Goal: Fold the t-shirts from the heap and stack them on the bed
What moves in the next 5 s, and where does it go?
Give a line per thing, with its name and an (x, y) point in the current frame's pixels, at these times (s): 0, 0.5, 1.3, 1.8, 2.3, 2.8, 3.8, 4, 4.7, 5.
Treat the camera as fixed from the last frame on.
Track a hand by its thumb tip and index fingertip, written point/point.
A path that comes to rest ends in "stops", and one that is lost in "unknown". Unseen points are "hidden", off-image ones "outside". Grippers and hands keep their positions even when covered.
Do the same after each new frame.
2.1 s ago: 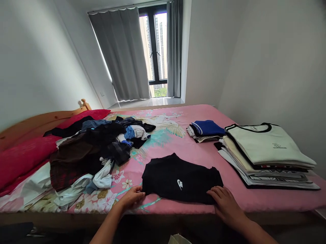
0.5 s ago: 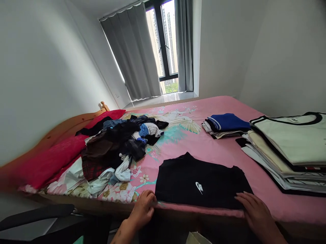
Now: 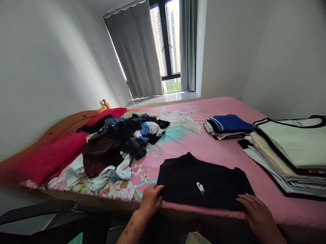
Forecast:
black Nike shorts: (203, 182) (203, 182) (203, 180) (202, 182) (198, 180) (212, 189) (197, 163) (201, 184) (207, 181) (207, 181)
left hand: (159, 197)/(164, 188) (160, 196)/(163, 188) (166, 159)/(169, 157) (158, 198)/(163, 193) (157, 193)/(162, 186) (139, 167)/(145, 166) (149, 175)/(157, 170) (151, 199)/(160, 190) (174, 173)/(183, 169) (179, 168)/(179, 160)
right hand: (248, 210)/(237, 200) (247, 210)/(237, 200) (248, 211)/(237, 198) (247, 210)/(237, 198) (252, 203)/(234, 189) (304, 171)/(280, 155) (258, 178)/(244, 173) (258, 212)/(241, 202) (243, 180)/(247, 186) (248, 182)/(252, 187)

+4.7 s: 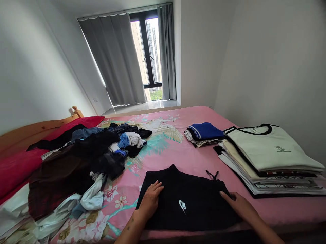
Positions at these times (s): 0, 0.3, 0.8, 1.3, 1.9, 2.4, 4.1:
black Nike shorts: (186, 200) (186, 200) (186, 200) (179, 202) (174, 204) (160, 194) (164, 198)
left hand: (156, 193)/(165, 188) (161, 186)/(161, 176) (160, 205)/(160, 190) (142, 225)/(136, 218) (141, 225)/(138, 226) (134, 211)/(133, 212) (138, 206)/(136, 205)
right hand: (222, 191)/(226, 196) (226, 193)/(230, 196) (185, 201)/(178, 197) (153, 182)/(152, 173) (151, 181)/(152, 179) (148, 169)/(147, 169) (185, 179)/(184, 178)

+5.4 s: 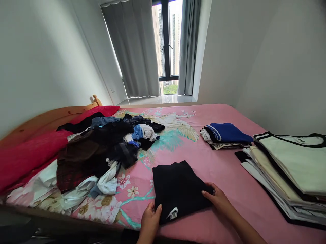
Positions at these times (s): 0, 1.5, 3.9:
black Nike shorts: (179, 190) (179, 193) (150, 172)
left hand: (163, 204)/(162, 206) (172, 197)/(168, 181) (151, 162)/(148, 159)
right hand: (203, 191)/(202, 185) (179, 193)/(179, 178) (233, 182)/(231, 178)

